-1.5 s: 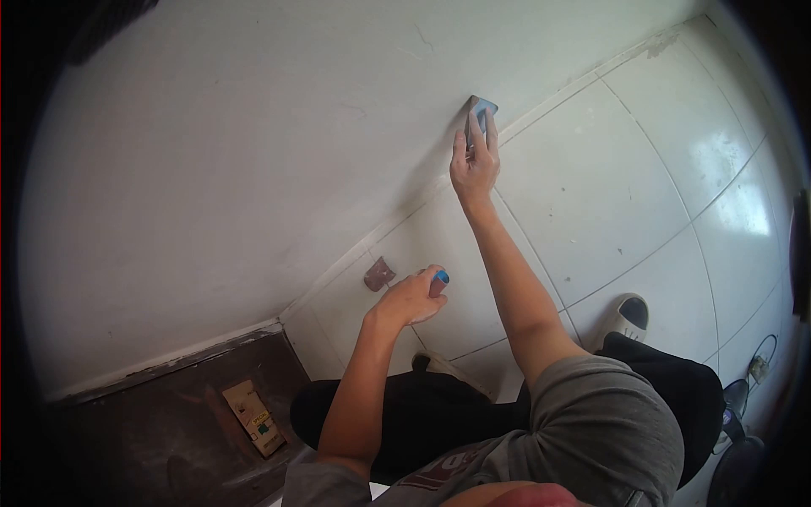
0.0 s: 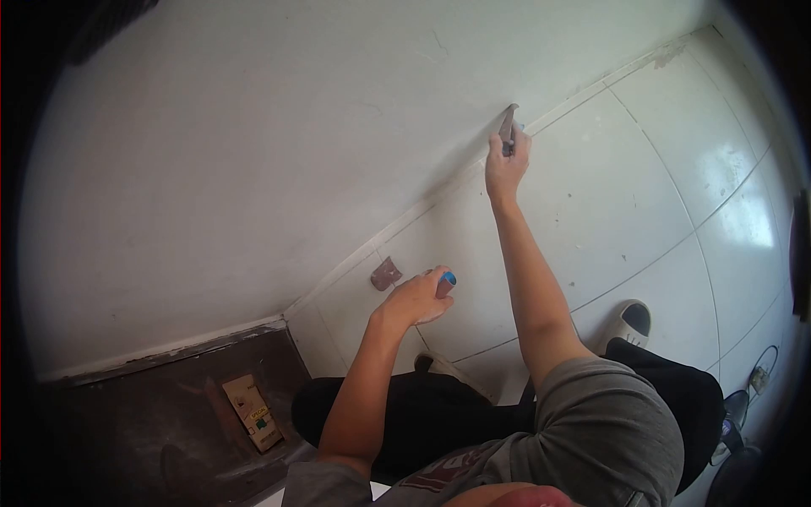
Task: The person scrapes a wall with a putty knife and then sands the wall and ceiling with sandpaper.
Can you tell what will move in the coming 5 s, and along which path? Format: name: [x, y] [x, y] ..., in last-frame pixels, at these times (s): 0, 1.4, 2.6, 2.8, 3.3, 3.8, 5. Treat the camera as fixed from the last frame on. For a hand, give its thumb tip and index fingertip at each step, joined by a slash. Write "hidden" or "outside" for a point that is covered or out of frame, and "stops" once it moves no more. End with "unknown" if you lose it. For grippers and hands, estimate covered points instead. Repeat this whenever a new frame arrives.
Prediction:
flat blue-backed sandpaper piece: [509, 127] [493, 128] [490, 89] [473, 106] [465, 122] [520, 132] [491, 147]
right hand: [490, 133]/[509, 120] [486, 129]/[492, 118] [485, 94]/[486, 85] [469, 118]/[469, 101] [457, 133]/[460, 118] [516, 129]/[520, 125] [482, 150]/[484, 149]

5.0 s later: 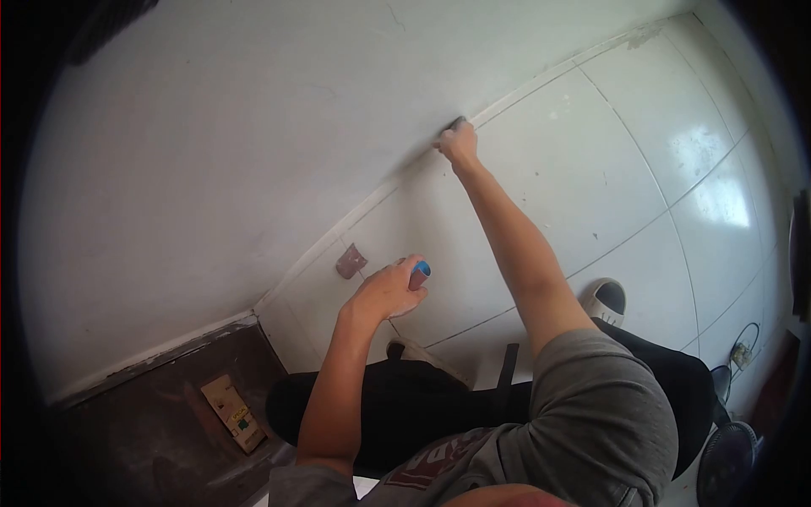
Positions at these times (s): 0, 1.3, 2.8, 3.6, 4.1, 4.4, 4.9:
flat blue-backed sandpaper piece: [455, 127] [398, 162] [411, 157] [411, 155] [423, 151] [426, 149] [436, 147]
rolled red and blue sandpaper: [419, 275] [412, 275] [407, 278] [401, 285] [385, 297] [383, 303] [390, 293]
left hand: [421, 291]/[417, 262] [414, 289]/[412, 263] [407, 292]/[404, 266] [401, 298]/[399, 273] [387, 311]/[383, 289] [386, 315]/[384, 293] [393, 308]/[391, 285]
right hand: [445, 130]/[448, 129] [398, 162]/[393, 165] [412, 154]/[405, 160] [415, 151]/[408, 155] [424, 148]/[413, 149] [424, 148]/[416, 147] [432, 144]/[425, 146]

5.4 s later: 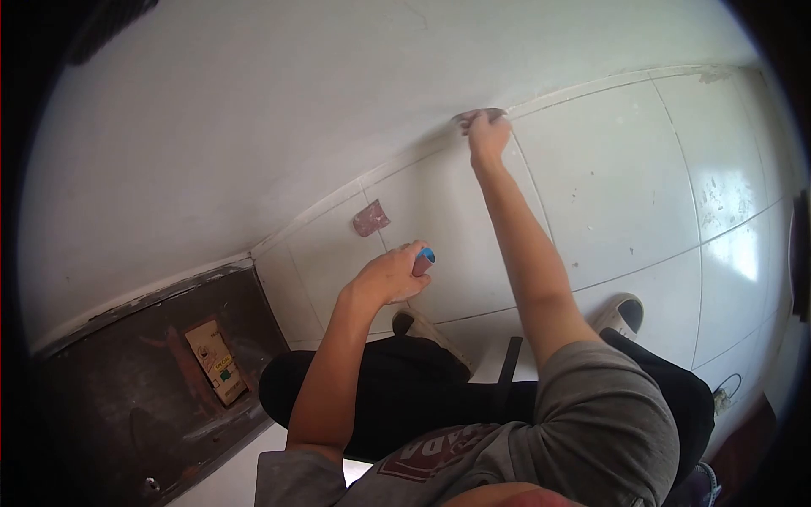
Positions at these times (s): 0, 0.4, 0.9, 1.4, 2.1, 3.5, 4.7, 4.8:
flat blue-backed sandpaper piece: [478, 117] [458, 121] [456, 122] [420, 138] [429, 136] [515, 98] [528, 105] [549, 109]
rolled red and blue sandpaper: [423, 261] [423, 264] [423, 267] [419, 265] [398, 269] [396, 275] [396, 212] [389, 197]
left hand: [424, 277]/[423, 250] [423, 281]/[424, 253] [421, 282]/[423, 254] [419, 280]/[420, 253] [400, 284]/[400, 258] [397, 294]/[397, 268] [415, 218]/[402, 217] [411, 195]/[397, 203]
right hand: [481, 112]/[466, 116] [460, 117]/[447, 127] [460, 114]/[446, 122] [424, 127]/[414, 137] [432, 129]/[422, 137] [507, 99]/[515, 89] [545, 103]/[522, 104] [571, 108]/[546, 104]

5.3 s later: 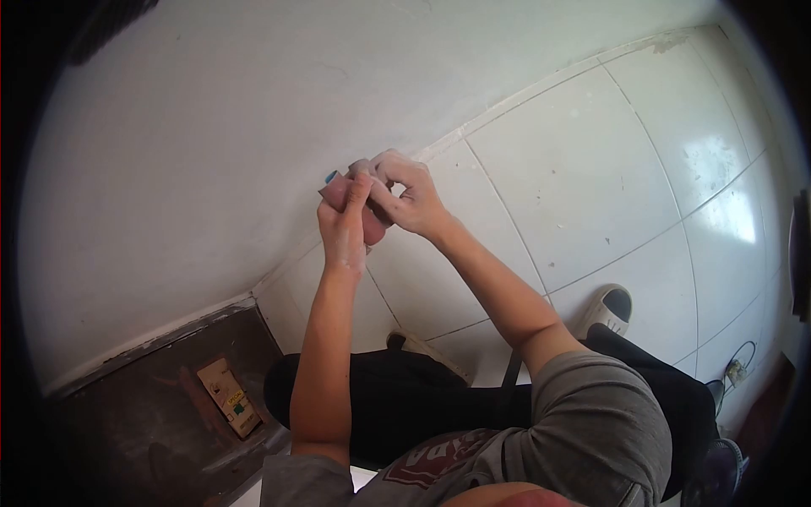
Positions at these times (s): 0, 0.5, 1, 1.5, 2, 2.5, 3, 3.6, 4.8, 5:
flat blue-backed sandpaper piece: [364, 171] [324, 186] [302, 190] [316, 181] [381, 138] [514, 48] outside outside [512, 75] [492, 16]
rolled red and blue sandpaper: [351, 208] [308, 207] [294, 221] [305, 215] [348, 192] [399, 205] [392, 226] [407, 256] [413, 264] [417, 262]
left hand: [358, 171]/[366, 175] [302, 181]/[305, 166] [273, 206]/[299, 152] [296, 199]/[325, 147] [323, 148]/[351, 155] [432, 209]/[399, 174] [419, 231]/[393, 210] [428, 268]/[402, 263] [432, 279]/[406, 267] [437, 276]/[412, 264]
right hand: [366, 181]/[378, 183] [346, 230]/[321, 181] [328, 254]/[308, 171] [326, 243]/[306, 182] [429, 163]/[384, 118] [535, 54]/[528, 34] [444, 23]/outside [516, 15]/outside [509, 66]/[513, 61] [466, 33]/[485, 3]

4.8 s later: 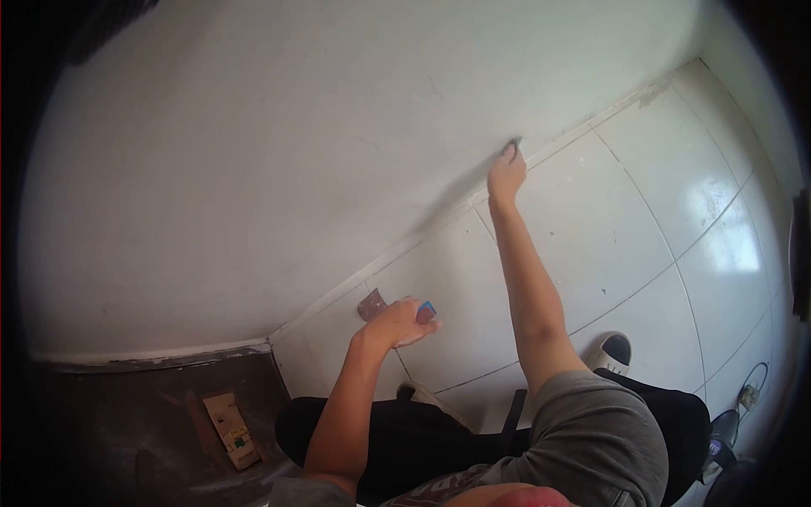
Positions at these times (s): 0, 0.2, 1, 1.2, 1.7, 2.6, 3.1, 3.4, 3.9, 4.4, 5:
flat blue-backed sandpaper piece: [512, 148] [487, 101] [512, 127] [515, 144] [520, 145] [519, 101] [564, 119] [509, 157] [580, 111] [501, 156] [505, 155]
rolled red and blue sandpaper: [424, 313] [428, 311] [427, 308] [426, 314] [428, 312] [432, 310] [434, 311] [436, 308] [436, 310] [436, 309] [404, 323]
left hand: [441, 325]/[418, 316] [445, 323]/[424, 313] [444, 322]/[420, 294] [441, 323]/[418, 321] [443, 325]/[422, 302] [445, 322]/[427, 305] [450, 324]/[429, 307] [452, 317]/[431, 313] [451, 321]/[430, 315] [452, 319]/[432, 313] [421, 332]/[402, 329]
right hand: [509, 141]/[513, 136] [468, 117]/[482, 90] [499, 139]/[513, 123] [509, 144]/[515, 133] [516, 152]/[520, 145] [504, 121]/[516, 101] [556, 119]/[560, 117] [505, 160]/[513, 147] [582, 105]/[575, 105] [490, 158]/[507, 149] [499, 155]/[514, 144]

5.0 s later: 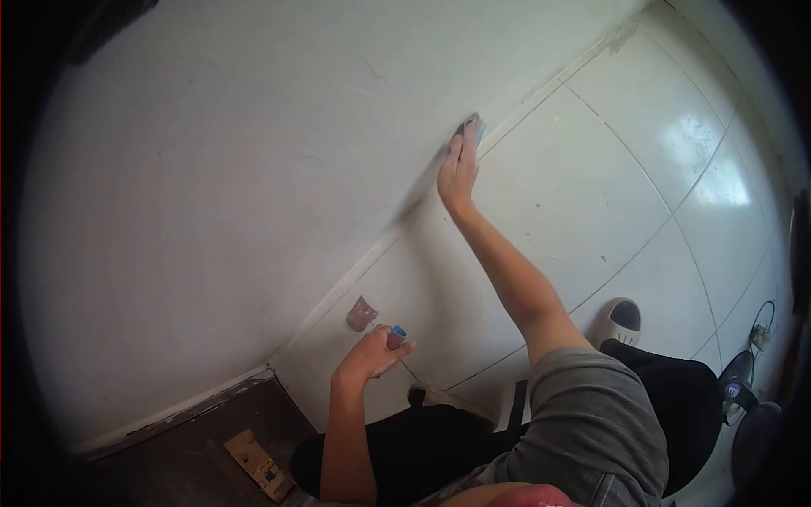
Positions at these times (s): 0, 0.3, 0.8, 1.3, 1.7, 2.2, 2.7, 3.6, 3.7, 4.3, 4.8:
flat blue-backed sandpaper piece: [471, 131] [541, 72] [429, 176] [437, 177] [501, 104] [392, 241] [366, 266] [388, 271] [399, 268] [398, 250] [387, 238]
rolled red and blue sandpaper: [397, 337] [384, 349] [365, 326] [384, 333] [390, 336] [411, 334] [411, 337] stops
left hand: [417, 345]/[396, 343] [404, 355]/[385, 356] [381, 326]/[366, 318] [402, 337]/[385, 332] [409, 340]/[391, 334] [425, 341]/[407, 338] [425, 345]/[405, 345] [420, 349]/[404, 351] stops
right hand: [464, 131]/[479, 115] [539, 70]/[543, 68] [421, 183]/[438, 166] [433, 183]/[446, 167] [498, 102]/[510, 95] [395, 256]/[391, 247] [377, 275]/[368, 274] [398, 284]/[389, 283] [408, 288]/[399, 286] [402, 267]/[397, 256] [392, 256]/[393, 255]

